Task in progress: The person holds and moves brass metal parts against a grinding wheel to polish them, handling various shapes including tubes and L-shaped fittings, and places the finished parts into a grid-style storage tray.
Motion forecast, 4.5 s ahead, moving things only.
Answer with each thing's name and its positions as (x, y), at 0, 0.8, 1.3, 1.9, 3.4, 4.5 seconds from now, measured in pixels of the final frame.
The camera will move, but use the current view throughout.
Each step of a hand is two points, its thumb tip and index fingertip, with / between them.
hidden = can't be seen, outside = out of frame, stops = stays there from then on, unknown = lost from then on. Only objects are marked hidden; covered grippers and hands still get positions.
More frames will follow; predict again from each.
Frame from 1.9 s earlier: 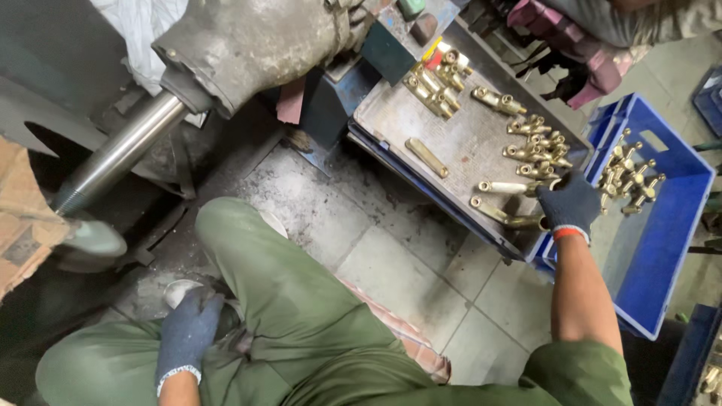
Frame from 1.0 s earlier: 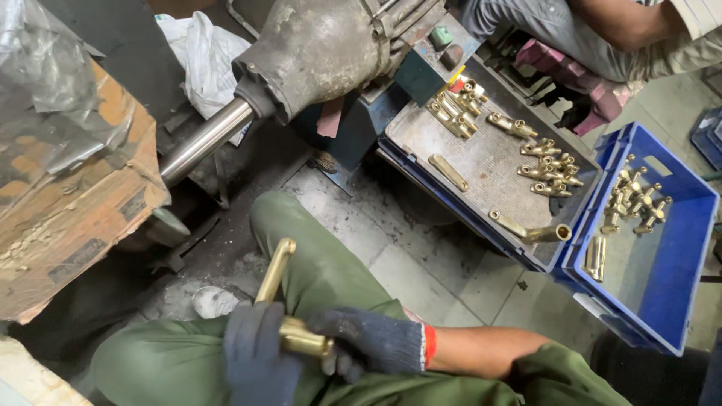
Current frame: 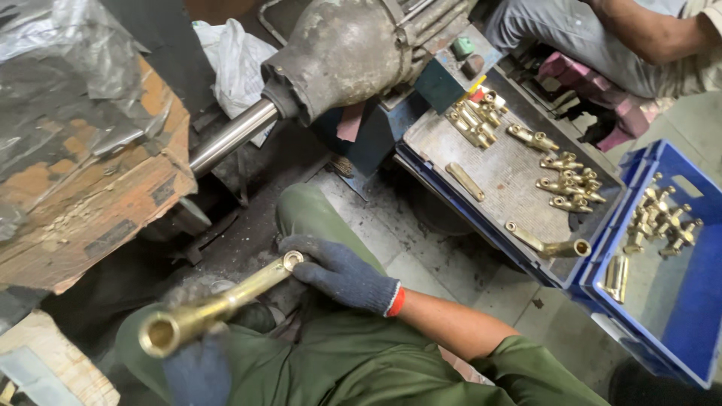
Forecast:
L-shaped brass faucet body: (223, 302) (217, 220) (220, 220) (223, 222) (196, 249) (217, 276)
left hand: (219, 325)/(200, 302) (212, 233)/(203, 227) (203, 222)/(199, 230) (193, 218)/(198, 215) (178, 252)/(164, 255) (206, 282)/(191, 266)
right hand: (298, 266)/(284, 244) (260, 185)/(251, 178) (252, 171)/(247, 174) (247, 163)/(251, 179) (235, 185)/(236, 198) (268, 222)/(260, 229)

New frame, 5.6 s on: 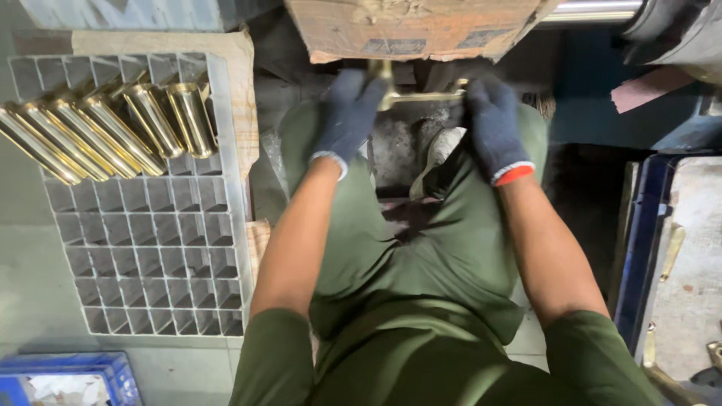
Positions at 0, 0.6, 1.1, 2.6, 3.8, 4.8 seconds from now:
L-shaped brass faucet body: (395, 97) (389, 98) (386, 96) (409, 107) (406, 279) (407, 131)
left hand: (384, 83)/(376, 90) (375, 81)/(369, 83) (366, 78)/(364, 66) (397, 89)/(393, 88) (385, 303)/(365, 244) (380, 124)/(395, 121)
right hand: (472, 81)/(460, 90) (465, 80)/(452, 84) (457, 73)/(445, 89) (489, 80)/(471, 85) (485, 206)/(462, 188) (415, 127)/(422, 112)

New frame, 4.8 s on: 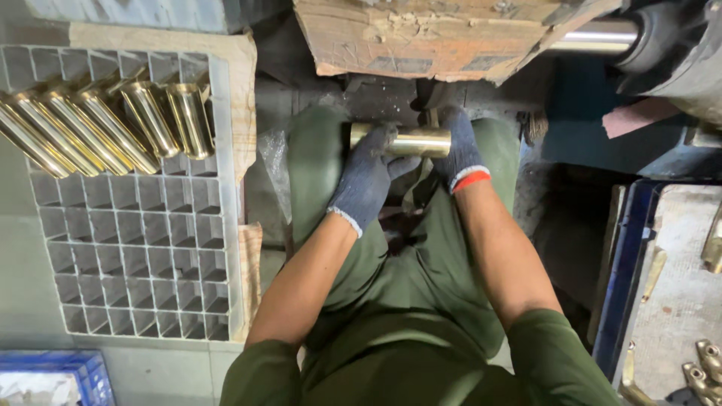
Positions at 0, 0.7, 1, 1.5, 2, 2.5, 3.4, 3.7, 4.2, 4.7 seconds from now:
L-shaped brass faucet body: (408, 141) (406, 133) (404, 132) (408, 127) (405, 258) (406, 254) (412, 132) (419, 118) (420, 115) (413, 120)
left hand: (383, 133)/(399, 131) (383, 118)/(393, 115) (383, 118)/(395, 111) (380, 112)/(392, 111) (387, 300)/(378, 253) (388, 312)/(382, 251) (390, 142)/(394, 133) (400, 123)/(401, 117) (390, 135)/(396, 117) (389, 140)/(394, 117)
right hand: (415, 137)/(424, 124) (443, 101)/(420, 101) (434, 99)/(421, 92) (405, 113)/(415, 85) (446, 286)/(412, 260) (430, 266)/(409, 241) (419, 159)/(415, 124) (424, 141)/(418, 115) (423, 135)/(416, 114) (418, 126)/(409, 123)

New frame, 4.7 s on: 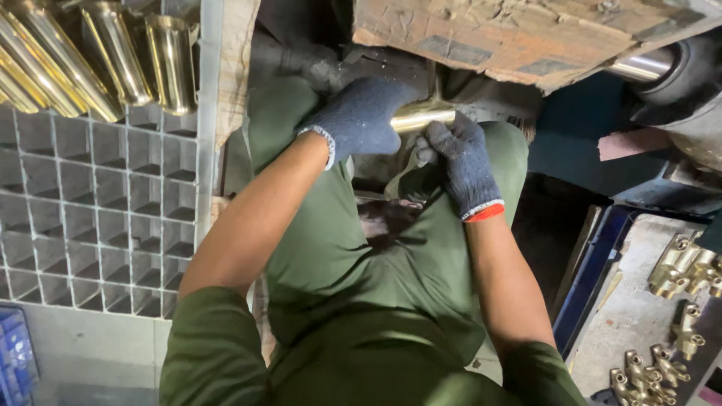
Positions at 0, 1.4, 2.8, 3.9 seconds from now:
L-shaped brass faucet body: (426, 114) (400, 248) (418, 256) (413, 262)
left hand: (398, 131)/(407, 107) (370, 276)/(384, 230) (381, 284)/(399, 254) (377, 285)/(397, 249)
right hand: (430, 121)/(421, 117) (407, 275)/(400, 225) (429, 283)/(407, 253) (414, 290)/(423, 244)

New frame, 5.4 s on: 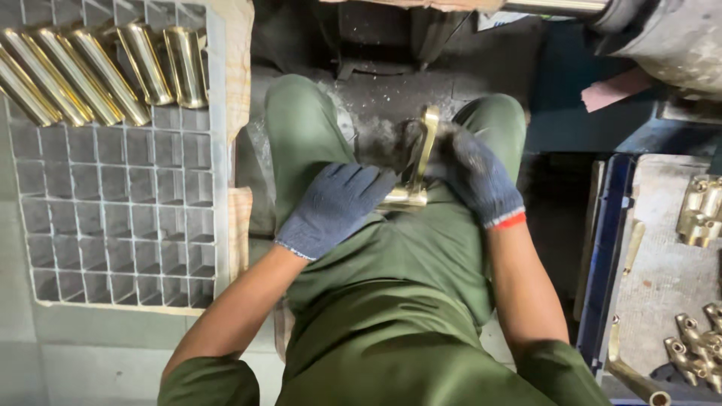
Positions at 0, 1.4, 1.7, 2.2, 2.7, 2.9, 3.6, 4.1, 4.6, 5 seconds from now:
L-shaped brass faucet body: (410, 192) (416, 140) (412, 104) (407, 225) (426, 201) (441, 202) (427, 215) (413, 230) (402, 127) (402, 133)
left hand: (375, 202)/(388, 172) (387, 160)/(398, 126) (386, 122)/(398, 90) (375, 250)/(388, 205) (396, 224)/(405, 180) (401, 232)/(421, 183) (377, 158)/(387, 133) (399, 158)/(414, 143) (412, 70)/(423, 84) (404, 65)/(413, 75)
right hand: (458, 139)/(430, 131) (424, 69)/(410, 70) (407, 83)/(408, 83) (445, 161)/(430, 149) (415, 238)/(403, 201) (413, 232)/(400, 205) (403, 254)/(414, 225) (403, 241)/(411, 210) (414, 154)/(409, 121) (414, 163)/(407, 132)

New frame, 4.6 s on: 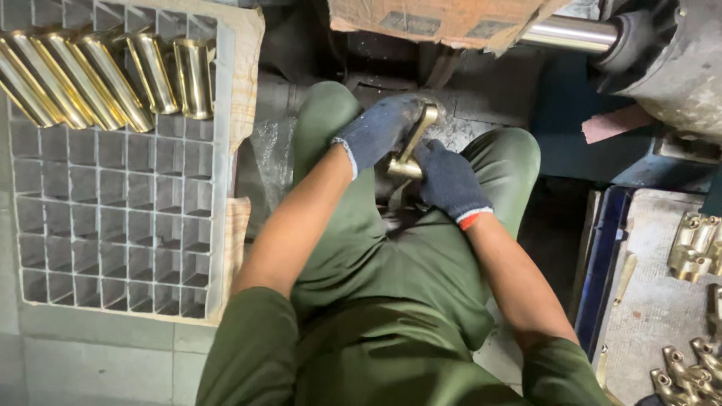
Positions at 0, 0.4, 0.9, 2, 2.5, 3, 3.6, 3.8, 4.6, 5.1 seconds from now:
L-shaped brass faucet body: (407, 160) (406, 165) (420, 170) (419, 291) (437, 154) (428, 134) (426, 131) (426, 128) (407, 253) (413, 185)
left hand: (420, 109)/(430, 121) (413, 101)/(420, 110) (409, 114)/(418, 120) (401, 209)/(413, 187) (405, 107)/(411, 114) (413, 109)/(417, 96) (397, 97)/(409, 97) (393, 95)/(411, 93) (393, 152)/(406, 143) (370, 112)/(381, 102)
right hand: (418, 186)/(414, 154) (418, 194)/(412, 163) (443, 196)/(428, 178) (438, 299)/(426, 264) (452, 172)/(454, 145) (440, 138)/(442, 111) (440, 128)/(442, 103) (444, 132)/(445, 103) (426, 270)/(429, 229) (427, 185)/(436, 165)

